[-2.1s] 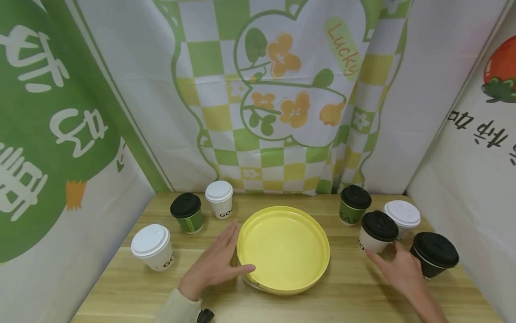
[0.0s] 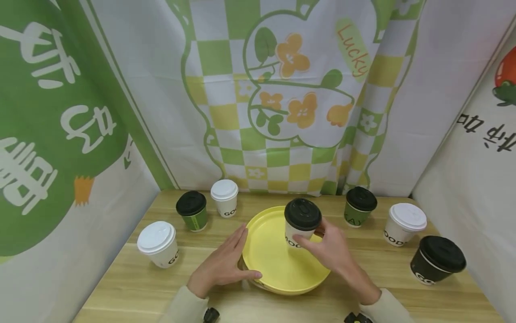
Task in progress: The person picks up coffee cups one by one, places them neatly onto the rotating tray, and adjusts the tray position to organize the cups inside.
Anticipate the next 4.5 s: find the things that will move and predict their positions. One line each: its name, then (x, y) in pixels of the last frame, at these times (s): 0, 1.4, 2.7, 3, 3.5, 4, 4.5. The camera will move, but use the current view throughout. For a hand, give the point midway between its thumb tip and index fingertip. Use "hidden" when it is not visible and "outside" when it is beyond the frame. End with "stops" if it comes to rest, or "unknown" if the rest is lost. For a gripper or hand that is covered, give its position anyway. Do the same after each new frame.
white cup with black lid: (302, 223) (258, 242) (259, 234) (259, 229) (262, 224) (269, 218) (274, 215)
left hand: (247, 247) (250, 246) (242, 236) (239, 242) (246, 249) (249, 235) (247, 240)
right hand: (292, 226) (251, 246) (346, 223) (349, 221) (351, 212) (346, 210) (345, 205)

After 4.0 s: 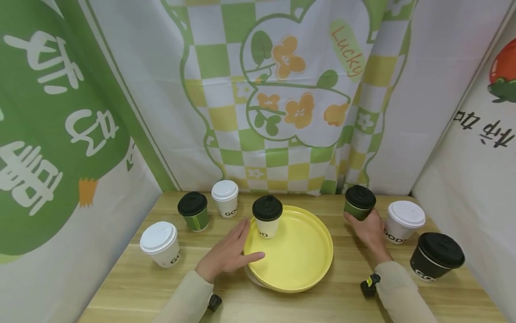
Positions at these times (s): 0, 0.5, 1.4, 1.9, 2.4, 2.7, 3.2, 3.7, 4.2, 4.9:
green cup with black lid: (359, 204) (356, 200) (306, 219) (273, 230) (261, 234) stops
right hand: (346, 208) (344, 204) (293, 224) (264, 234) (252, 238) (251, 238) (250, 238) (250, 238) (264, 237) (333, 248)

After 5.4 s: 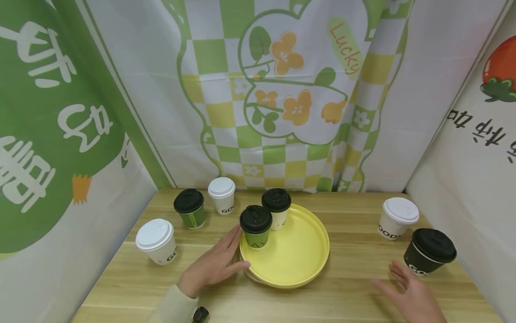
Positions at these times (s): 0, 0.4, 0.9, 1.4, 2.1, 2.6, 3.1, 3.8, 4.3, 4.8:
white cup with black lid: (277, 208) (283, 208) (287, 209) (294, 210) (298, 212) stops
green cup with black lid: (256, 226) (259, 220) (260, 216) (265, 213) (267, 211) stops
black cup with black lid: (429, 251) (429, 251) (429, 250) (429, 252) (408, 242) (364, 237) (312, 234) (266, 231) (258, 232) (256, 234)
right hand: (373, 263) (408, 275) (414, 259) (408, 255) (389, 245) (346, 239) (298, 239) (254, 235) (248, 236) (245, 239)

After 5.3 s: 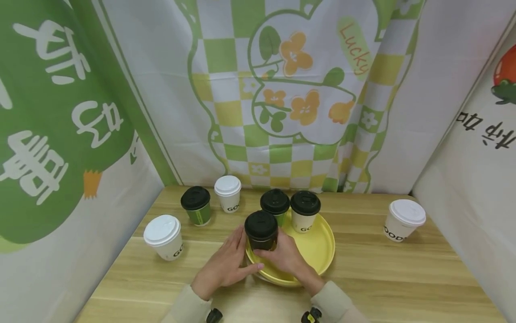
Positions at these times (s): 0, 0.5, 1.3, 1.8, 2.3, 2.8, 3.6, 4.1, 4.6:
white cup with black lid: (304, 211) (304, 211) (309, 215) (315, 220) (317, 225) (321, 229) stops
green cup with black lid: (276, 206) (276, 206) (281, 206) (288, 207) (292, 208) (299, 208) stops
black cup with black lid: (261, 232) (261, 232) (261, 227) (263, 221) (266, 217) (271, 214) (271, 213) stops
white cup with white lid: (404, 220) (404, 220) (404, 220) (404, 220) (404, 220) (406, 219) (402, 214) (385, 199) (350, 194)
right hand: (252, 236) (277, 237) (362, 241) (388, 237) (391, 229) (387, 224) (385, 216) (369, 202) (335, 198)

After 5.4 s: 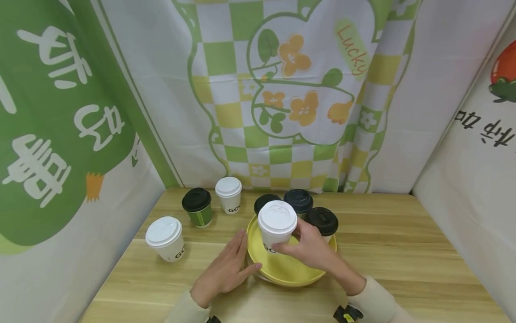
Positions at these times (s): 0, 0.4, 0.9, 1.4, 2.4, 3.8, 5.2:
white cup with black lid: (322, 225) (322, 225) (322, 225) (322, 225) (322, 225) (322, 225) (320, 240)
green cup with black lid: (298, 204) (298, 204) (298, 204) (298, 204) (298, 204) (298, 204) (310, 210)
black cup with black lid: (266, 203) (266, 203) (266, 203) (266, 203) (266, 203) (266, 203) (285, 208)
white cup with white lid: (277, 227) (267, 236) (263, 240) (264, 239) (265, 239) (265, 239) (264, 226)
right hand: (267, 229) (259, 237) (255, 239) (256, 240) (321, 252) (314, 242) (319, 245)

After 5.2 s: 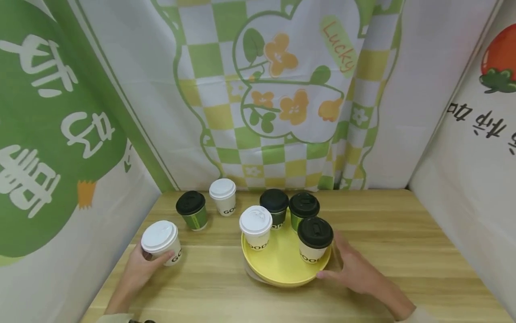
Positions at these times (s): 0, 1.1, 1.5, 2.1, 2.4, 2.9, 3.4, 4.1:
white cup with black lid: (314, 240) (310, 247) stops
green cup with black lid: (303, 209) (310, 215) stops
black cup with black lid: (275, 208) (283, 207) stops
white cup with white lid: (256, 227) (259, 219) (259, 212) stops
white cup with white lid: (162, 243) (198, 240) (235, 238) (260, 241) (265, 242) (269, 242) (275, 240) (283, 234)
left hand: (160, 239) (196, 234) (231, 232) (256, 236) (261, 237) (266, 237) (271, 234) (277, 229)

